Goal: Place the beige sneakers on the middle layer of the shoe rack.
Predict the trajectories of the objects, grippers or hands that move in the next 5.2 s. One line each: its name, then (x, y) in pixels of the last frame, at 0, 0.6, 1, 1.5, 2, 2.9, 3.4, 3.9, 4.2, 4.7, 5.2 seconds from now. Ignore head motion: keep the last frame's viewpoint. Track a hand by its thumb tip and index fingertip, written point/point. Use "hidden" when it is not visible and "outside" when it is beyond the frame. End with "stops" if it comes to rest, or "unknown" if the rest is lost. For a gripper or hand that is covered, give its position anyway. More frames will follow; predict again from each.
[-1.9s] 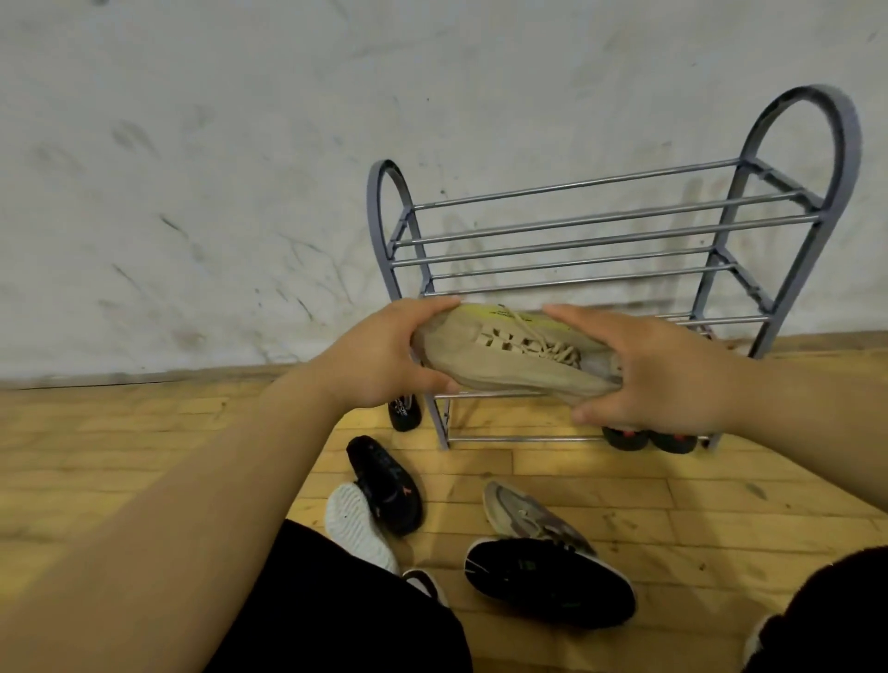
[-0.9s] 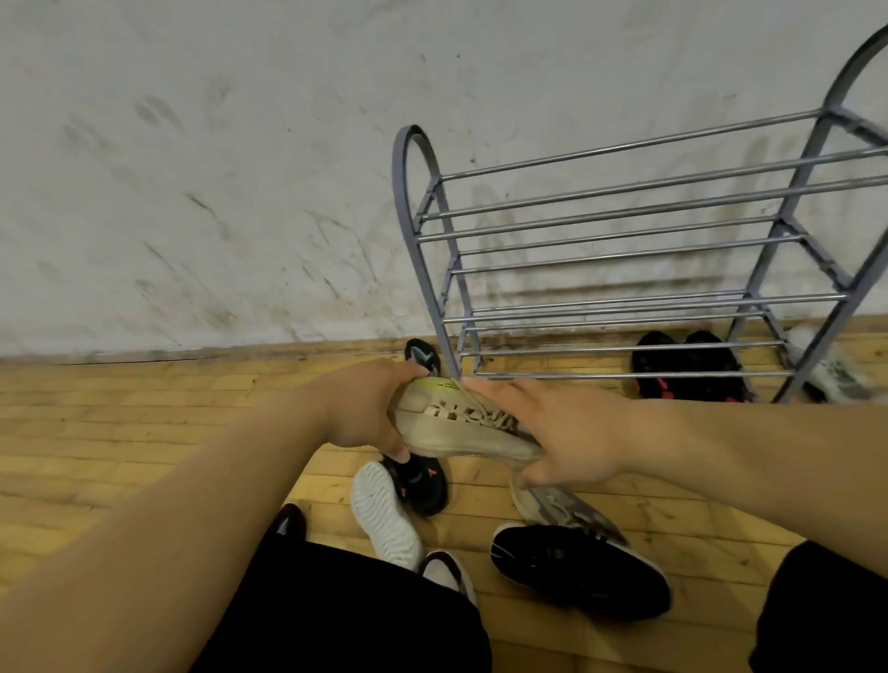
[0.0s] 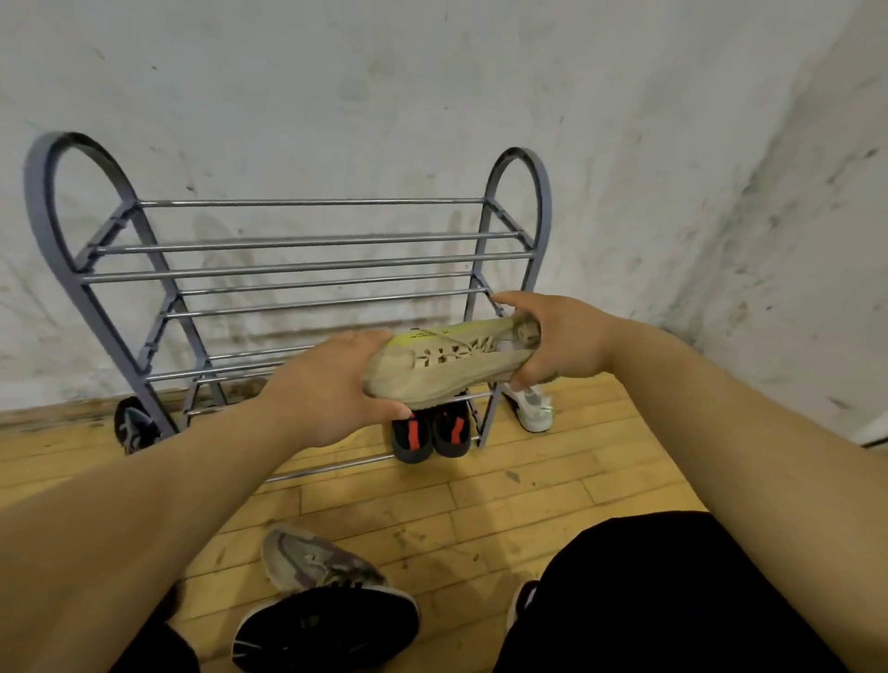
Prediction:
beige sneaker with lime-green accent: (451, 361) (688, 505) (671, 598) (627, 572) (628, 576) (624, 542) (620, 512) (401, 328) (210, 398) (202, 515) (424, 522)
beige and grey mesh sneaker: hidden outside outside outside outside outside outside (597, 355) (352, 389) (272, 452) (429, 400)
left hand: (412, 412)/(394, 326) (710, 526)/(726, 431) (693, 617)/(723, 522) (684, 604)/(720, 505) (693, 611)/(709, 510) (673, 572)/(686, 469) (662, 536)/(665, 436) (391, 376)/(355, 277) (135, 466)/(101, 364) (83, 570)/(104, 452) (319, 482)/(335, 418)
right hand: (512, 387)/(492, 294) (789, 609)/(793, 478) outside/(805, 603) outside outside (783, 672)/(825, 619) (744, 622)/(782, 564) (565, 366)/(583, 276) (358, 384)/(335, 296) (301, 442)/(257, 362) (439, 404)/(425, 334)

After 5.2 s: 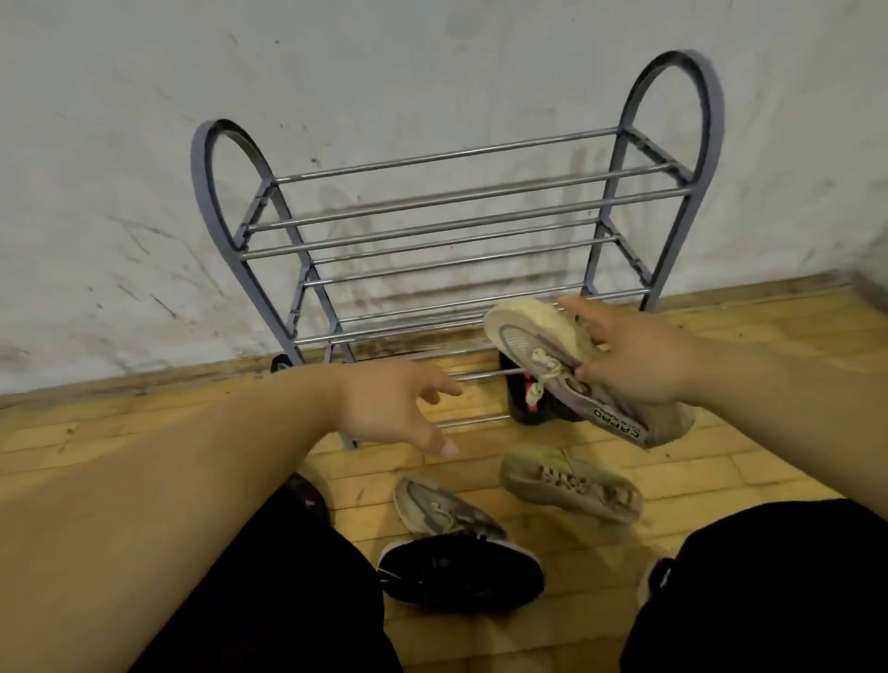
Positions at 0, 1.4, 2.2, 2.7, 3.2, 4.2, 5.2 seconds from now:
beige and grey mesh sneaker: (583, 375) (488, 377) (519, 312) (531, 287) (503, 261) (578, 309) (618, 329)
beige and grey mesh sneaker: (444, 511) (396, 402) (434, 356) (439, 311) (449, 318) (505, 264) (449, 348)
left hand: (458, 450)/(464, 384) (377, 338)/(388, 316) (361, 206)/(363, 215) (391, 164)/(382, 150) (402, 160)/(398, 148) (494, 272)/(469, 135) (445, 315)/(463, 277)
right hand: (576, 372)/(557, 294) (492, 376)/(475, 308) (532, 286)/(526, 204) (536, 268)/(523, 207) (476, 274)/(474, 208) (539, 235)/(555, 134) (606, 307)/(611, 266)

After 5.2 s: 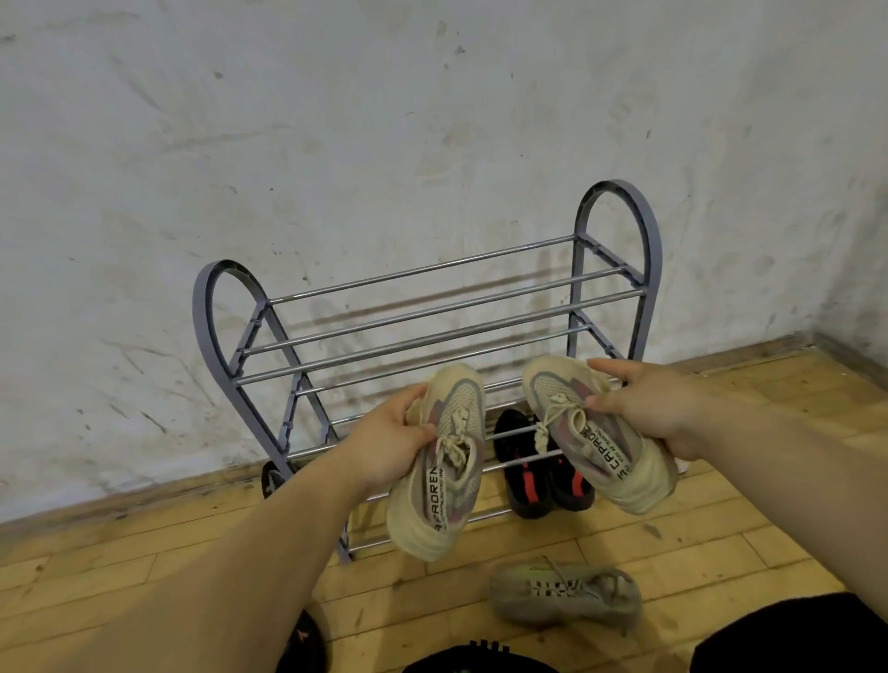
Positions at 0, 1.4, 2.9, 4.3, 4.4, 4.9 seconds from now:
beige sneaker with lime-green accent: (565, 595) (565, 595) (565, 595) (565, 595) (554, 590) (530, 577)
beige and grey mesh sneaker: (597, 433) (520, 398) (562, 421) (546, 407) stops
beige and grey mesh sneaker: (438, 461) (447, 403) (502, 433) (500, 418) stops
left hand: (432, 425)/(446, 387) (487, 440)/(434, 379) (502, 469)/(490, 425) (515, 574)/(493, 524) (536, 606)/(510, 559) (496, 606)/(476, 556)
right hand: (584, 405)/(584, 364) (533, 399)/(543, 359) (593, 436)/(564, 406) (597, 606)/(571, 529) (600, 639)/(582, 552) (578, 595)/(560, 545)

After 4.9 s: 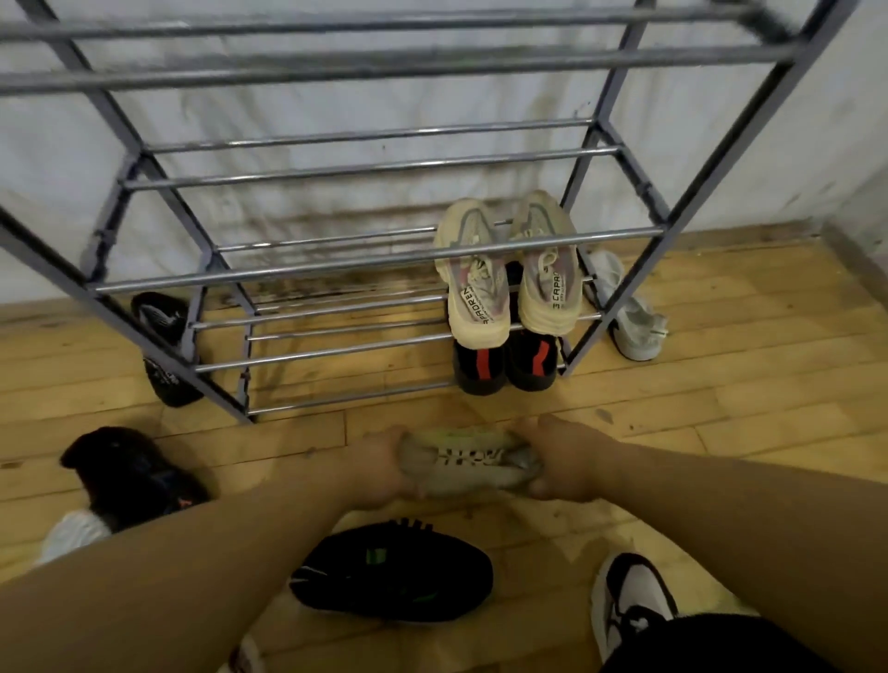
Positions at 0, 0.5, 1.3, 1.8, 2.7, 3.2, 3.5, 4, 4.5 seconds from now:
beige sneaker with lime-green accent: (469, 462) outside outside outside outside outside outside outside (255, 97)
left hand: (424, 496)/(406, 435) outside outside outside outside outside outside outside unknown
right hand: (525, 491)/(510, 431) outside outside outside outside outside outside outside (337, 54)/outside

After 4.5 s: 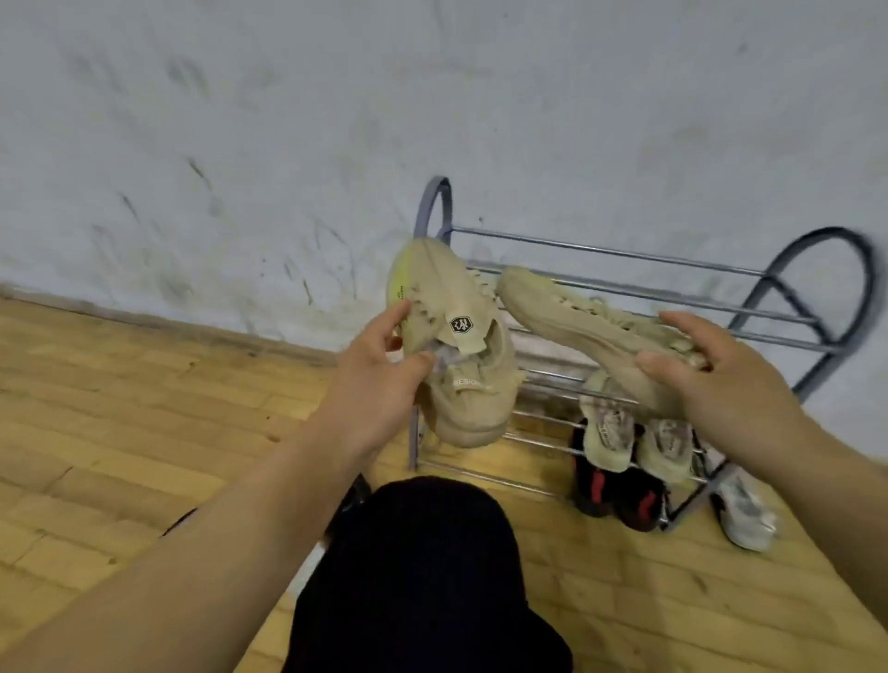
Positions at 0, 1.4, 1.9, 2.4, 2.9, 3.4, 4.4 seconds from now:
beige sneaker with lime-green accent: (604, 337) (699, 321) (702, 326) (773, 476) (733, 451) (708, 386) (693, 373)
beige sneaker with lime-green accent and black logo: (452, 341) (607, 299) (624, 292) (652, 380) (635, 396) (640, 361) (636, 364)
left hand: (436, 351)/(413, 293) (626, 321)/(601, 282) (642, 331)/(622, 277) (649, 412)/(657, 359) (646, 415)/(639, 371) (660, 393)/(636, 346) (652, 406)/(630, 358)
right hand: (641, 344)/(653, 306) (753, 346)/(742, 317) (736, 354)/(739, 324) outside/(845, 465) (815, 488)/(788, 444) (744, 428)/(742, 386) (712, 411)/(722, 381)

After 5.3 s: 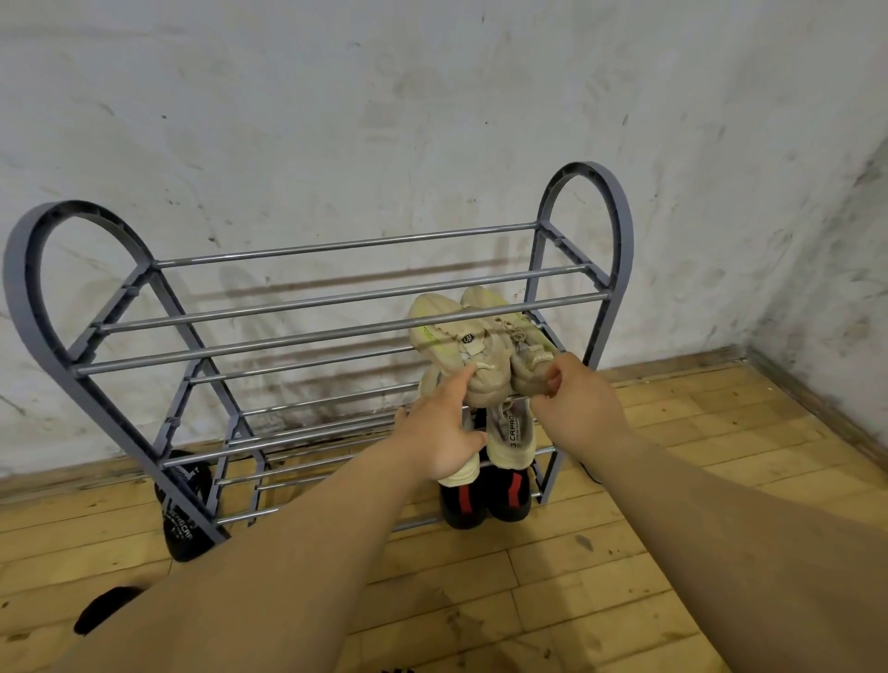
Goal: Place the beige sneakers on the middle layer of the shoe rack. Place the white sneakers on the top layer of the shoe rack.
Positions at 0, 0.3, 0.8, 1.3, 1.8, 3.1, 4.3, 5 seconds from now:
beige and grey mesh sneaker: (452, 433) (452, 433) (452, 433) (452, 428) (459, 425) (469, 423) stops
white sneaker with green heel stripe: (592, 445) (592, 445) (592, 445) (592, 445) (592, 445) (592, 445) (876, 592) (816, 671)
left hand: (489, 437)/(475, 360) (489, 443)/(487, 373) (479, 443)/(483, 377) (457, 501)/(462, 436) (475, 499)/(473, 440) (502, 532)/(488, 489) outside outside
right hand: (542, 398)/(545, 381) (540, 399)/(544, 349) (532, 407)/(539, 354) (521, 480)/(512, 423) (526, 459)/(518, 426) (597, 491)/(588, 449) outside outside

